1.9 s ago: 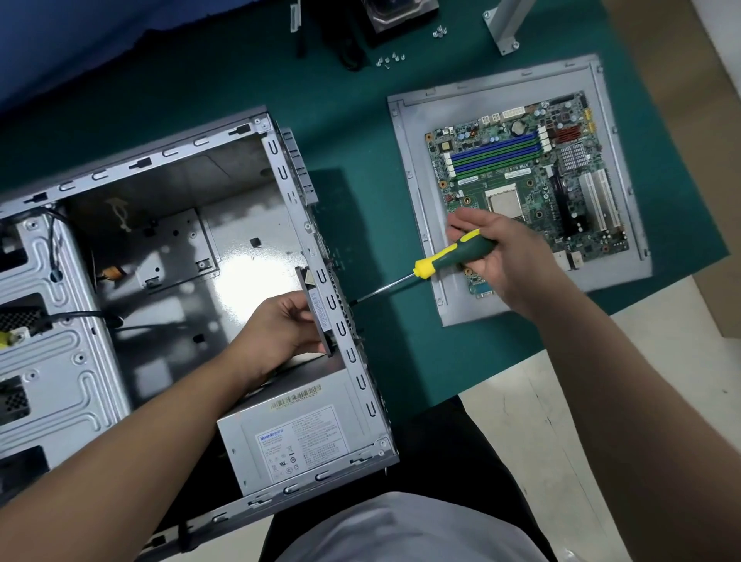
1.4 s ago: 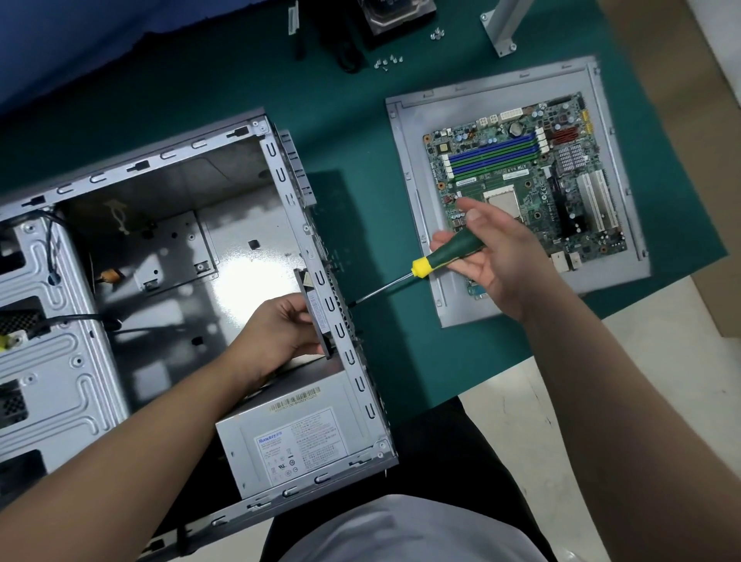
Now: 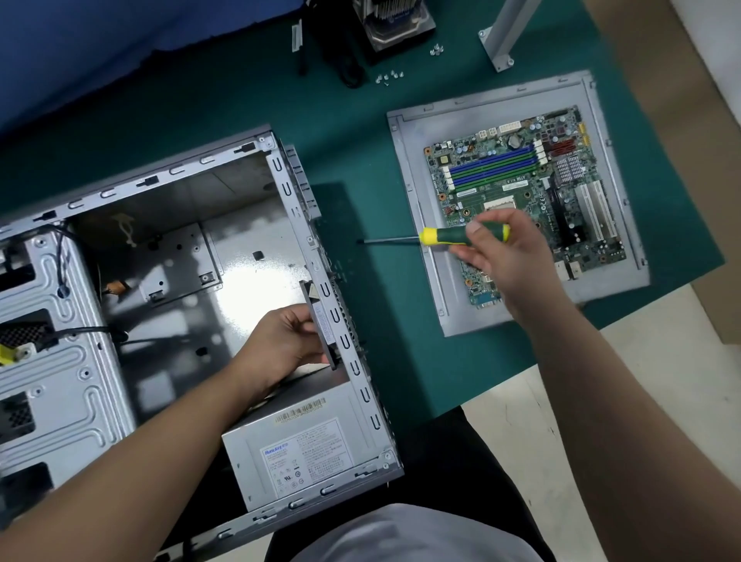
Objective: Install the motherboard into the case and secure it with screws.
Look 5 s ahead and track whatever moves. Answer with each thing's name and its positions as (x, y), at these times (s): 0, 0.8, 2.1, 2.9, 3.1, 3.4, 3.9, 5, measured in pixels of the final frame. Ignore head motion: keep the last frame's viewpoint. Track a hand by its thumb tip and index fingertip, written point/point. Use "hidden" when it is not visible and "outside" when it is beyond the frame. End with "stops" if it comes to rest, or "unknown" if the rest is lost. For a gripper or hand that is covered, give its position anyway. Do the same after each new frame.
green and yellow screwdriver: (437, 236) (375, 263) stops
black case fan: (320, 324) (324, 326) (325, 342) (320, 326) (316, 326) stops
left hand: (330, 350)/(343, 335) (326, 355)/(337, 338) (319, 359)/(327, 347) (320, 354)/(336, 342) (324, 352)/(335, 345) (330, 350)/(344, 348) stops
right hand: (469, 230)/(477, 228) (392, 294)/(401, 265) (396, 81)/(396, 87) (378, 305)/(374, 297) (376, 327)/(369, 316) (366, 326)/(362, 323) (364, 331)/(362, 333) (356, 337)/(357, 337)

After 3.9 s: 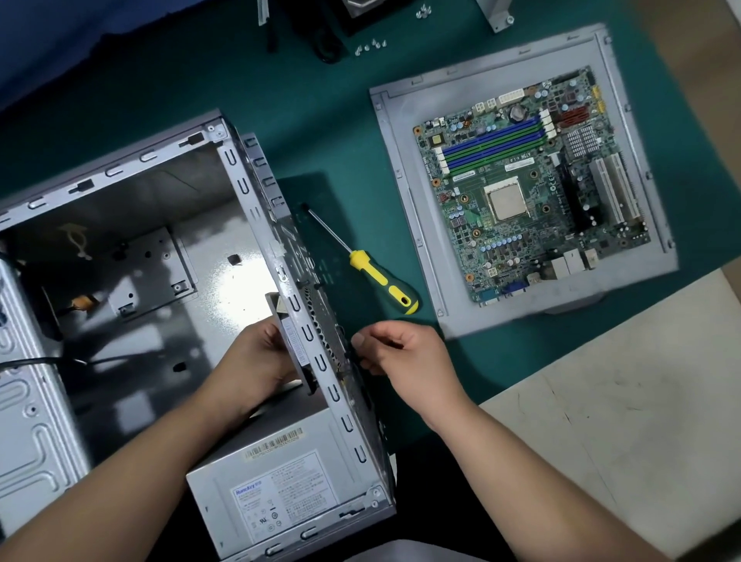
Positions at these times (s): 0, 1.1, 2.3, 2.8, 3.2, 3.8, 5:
small screw: (353, 344) (347, 354) stops

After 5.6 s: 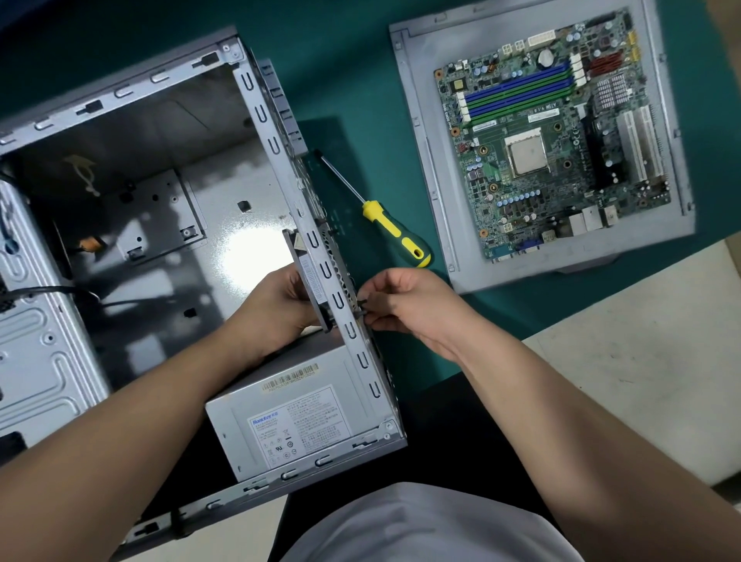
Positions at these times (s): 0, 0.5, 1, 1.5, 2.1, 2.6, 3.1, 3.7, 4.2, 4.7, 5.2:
green and yellow screwdriver: (375, 212) (375, 212) (375, 212) (378, 202) (427, 152) (455, 230) (457, 255) stops
right hand: (361, 303)/(360, 298) (361, 307)/(361, 298) (384, 264)/(387, 259) (398, 235)/(408, 206) (406, 171)/(432, 116) (485, 206)/(518, 177) (487, 229)/(514, 208) (487, 241)/(511, 222) (478, 221)/(489, 236) (500, 198)/(485, 226) (504, 203)/(481, 222)

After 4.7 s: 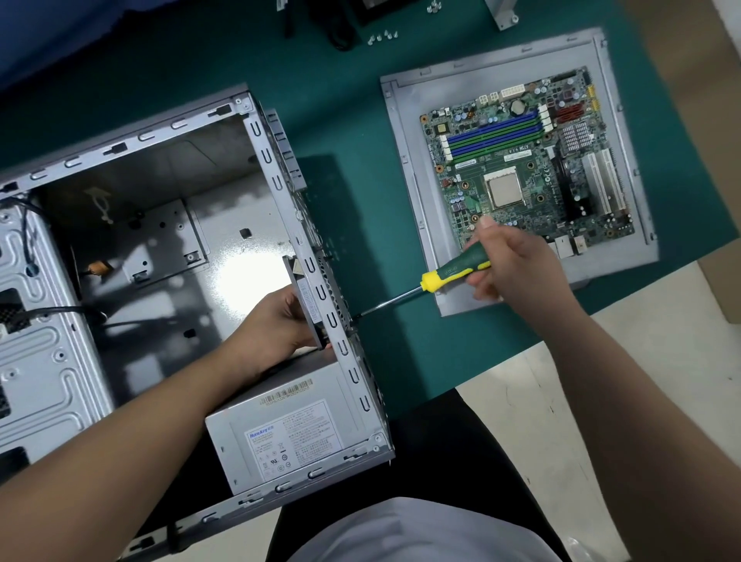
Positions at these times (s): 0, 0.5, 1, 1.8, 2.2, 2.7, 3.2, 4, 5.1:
left hand: (322, 339)/(334, 327) (323, 339)/(335, 324) (319, 341)/(334, 324) (322, 338)/(333, 326) (322, 330)/(335, 324) (306, 318)/(278, 335) (310, 319)/(284, 334) (314, 306)/(286, 332) (307, 318)/(284, 336)
right hand: (478, 228)/(466, 253) (481, 233)/(462, 249) (480, 236)/(458, 234) (467, 252)/(460, 256) (481, 253)/(465, 271) (483, 266)/(459, 264) (478, 259)/(455, 249) (474, 241)/(458, 263) (470, 245)/(463, 259)

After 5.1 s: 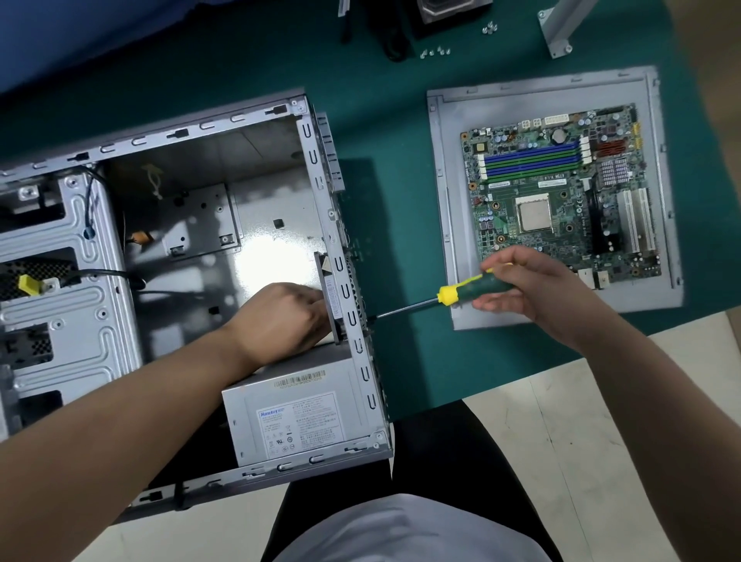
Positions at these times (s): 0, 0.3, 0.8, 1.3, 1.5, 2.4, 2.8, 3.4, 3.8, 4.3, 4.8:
green and yellow screwdriver: (452, 294) (453, 298) (453, 294) (451, 290) (452, 292) (510, 219) (485, 242) (466, 337) stops
black case fan: (330, 297) (330, 298) (331, 300) (330, 299) (330, 299) (332, 298) (333, 294) (324, 318) (305, 343) (260, 401) (169, 503)
left hand: (326, 313)/(303, 327) (327, 314)/(304, 327) (327, 315)/(303, 326) (328, 315)/(304, 327) (327, 315)/(303, 327) (321, 330)/(323, 330) (285, 324)/(313, 327) (330, 334)/(306, 365) (333, 353)/(330, 370) (323, 363)/(344, 362) (207, 338)/(227, 320)
right hand: (493, 265)/(483, 278) (498, 283)/(476, 278) (501, 264)/(478, 269) (494, 262)/(483, 273) (493, 254)/(479, 278) (528, 255)/(525, 244) (474, 268)/(491, 251) (385, 295)/(382, 269) (307, 341)/(297, 303) (348, 314)/(329, 312) (329, 325)/(318, 297)

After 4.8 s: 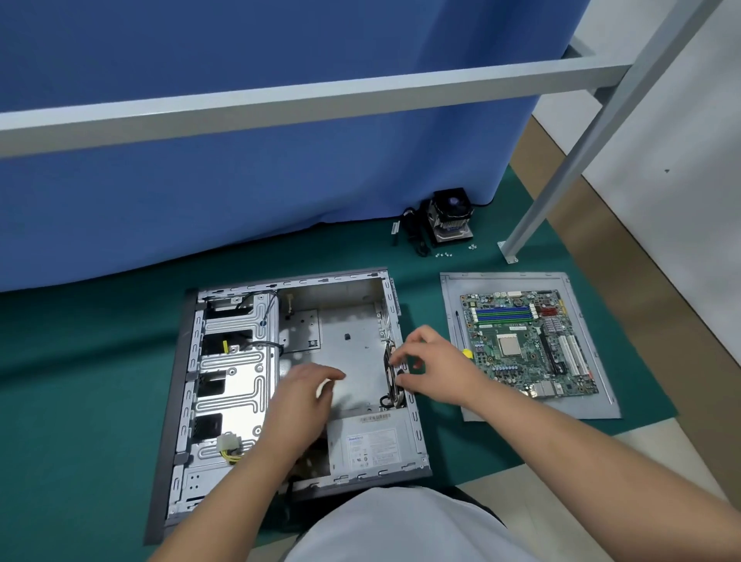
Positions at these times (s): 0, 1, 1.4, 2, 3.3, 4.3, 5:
open metal computer case: (295, 386) (296, 381) (314, 342) (341, 338) (349, 352) (353, 349) (354, 344)
black cable with white connector: hidden (270, 474) (270, 474) hidden hidden (221, 293) (237, 299)
left hand: (325, 384)/(339, 374) (279, 383)/(286, 333) (282, 324)/(312, 269) (304, 308)/(336, 271) (254, 350)/(239, 328) (230, 306)/(233, 303) (254, 339)/(237, 304)
right hand: (398, 380)/(391, 365) (401, 328)/(385, 301) (405, 347)/(393, 335) (402, 377)/(388, 367) (450, 345)/(444, 331) (430, 326)/(444, 327) (440, 344)/(444, 316)

